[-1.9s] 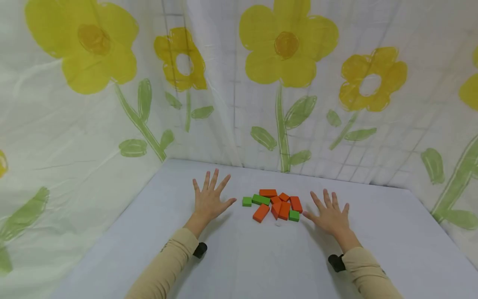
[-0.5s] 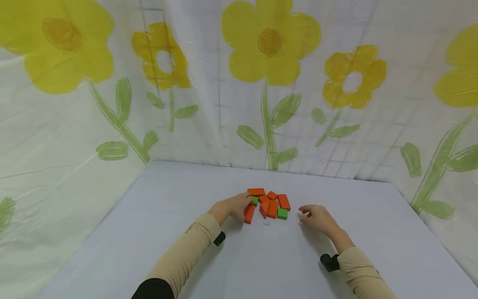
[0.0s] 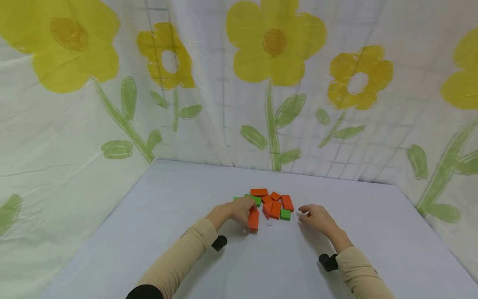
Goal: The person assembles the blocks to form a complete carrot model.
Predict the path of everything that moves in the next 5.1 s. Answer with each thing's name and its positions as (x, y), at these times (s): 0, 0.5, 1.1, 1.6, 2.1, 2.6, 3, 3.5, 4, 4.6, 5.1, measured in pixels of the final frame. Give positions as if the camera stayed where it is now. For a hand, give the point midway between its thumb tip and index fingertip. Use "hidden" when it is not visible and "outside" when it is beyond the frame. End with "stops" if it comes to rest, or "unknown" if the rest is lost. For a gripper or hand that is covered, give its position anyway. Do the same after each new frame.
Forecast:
orange rectangular block: (254, 220) (251, 230) (252, 231) (253, 231) stops
orange rectangular block: (287, 203) (287, 203) (286, 203) (296, 203) (280, 219) (269, 230) stops
orange rectangular block: (276, 209) (276, 209) (276, 209) (276, 209) (276, 209) (276, 209) (276, 209) (276, 209) (275, 208) (277, 207) (281, 220)
left hand: (250, 222) (248, 231) (249, 230) (251, 230) stops
right hand: (297, 216) (292, 204) (287, 203) (293, 206) (278, 222) (267, 231) (265, 232) (274, 217) (275, 209) (275, 208) (279, 222)

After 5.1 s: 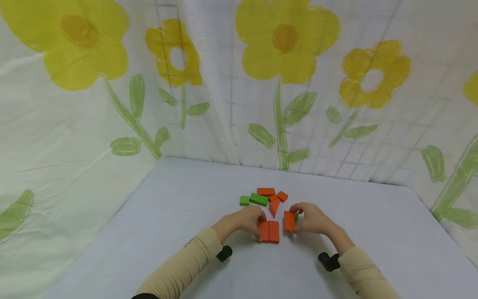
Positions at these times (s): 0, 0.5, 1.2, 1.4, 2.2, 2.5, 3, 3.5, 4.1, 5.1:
orange rectangular block: (289, 221) (284, 231) stops
small orange square block: (282, 196) (282, 196) (282, 196) (282, 196) (283, 196) (282, 196) (286, 201) (289, 201) (284, 219) (270, 252)
right hand: (287, 223) (282, 234) (282, 235) (282, 235) (284, 199) (283, 199) (286, 204) (285, 204) (283, 222) (270, 255)

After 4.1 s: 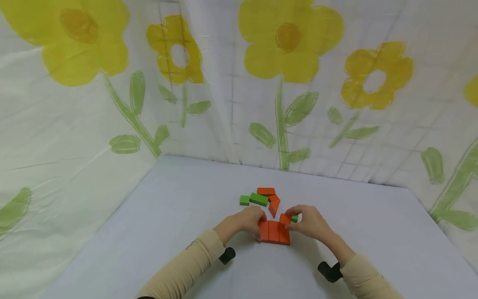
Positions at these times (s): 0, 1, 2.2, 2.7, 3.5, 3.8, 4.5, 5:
small orange square block: (285, 219) (270, 252) (269, 247) stops
small orange square block: (274, 198) (274, 198) (274, 198) (274, 198) (275, 198) (280, 200) (289, 209) (283, 244)
right hand: (283, 223) (270, 255) (275, 224) (278, 199) (276, 201) (279, 201) (288, 212) (282, 247)

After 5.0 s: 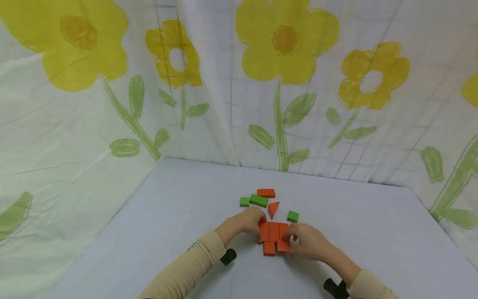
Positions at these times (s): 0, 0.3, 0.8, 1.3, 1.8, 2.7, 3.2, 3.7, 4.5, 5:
orange rectangular block: (266, 193) (266, 193) (266, 193) (266, 193) (266, 193) (266, 193) (268, 194) (281, 194) (281, 234) (275, 259)
right hand: (282, 248) (279, 253) (276, 252) (276, 251) (266, 251) (272, 194) (270, 197) (284, 198) (285, 237) (278, 262)

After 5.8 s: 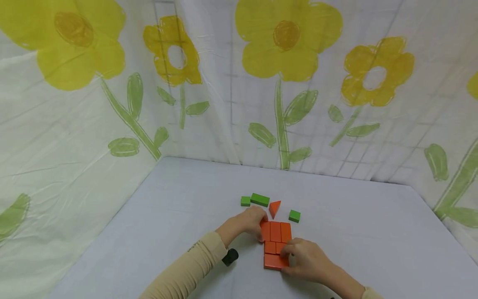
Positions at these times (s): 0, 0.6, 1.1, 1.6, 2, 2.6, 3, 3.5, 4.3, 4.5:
orange triangular block: (274, 208) (274, 208) (274, 208) (274, 208) (274, 208) (274, 208) (278, 206) (285, 237) (277, 274) (277, 273)
right hand: (278, 265) (278, 263) (279, 263) (278, 258) (276, 213) (274, 212) (276, 210) (285, 242) (277, 276) (275, 275)

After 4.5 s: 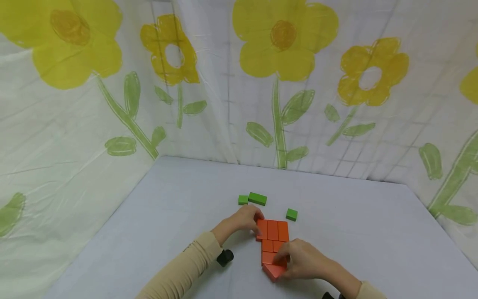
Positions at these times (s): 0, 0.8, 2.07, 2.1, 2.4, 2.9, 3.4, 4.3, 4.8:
long green block: (257, 199) (257, 199) (256, 198) (256, 198) (259, 199) (269, 209) (271, 213) stops
right hand: (272, 273) (271, 270) (261, 200) (261, 201) (264, 203) (272, 211) (273, 212) (271, 213) (244, 201)

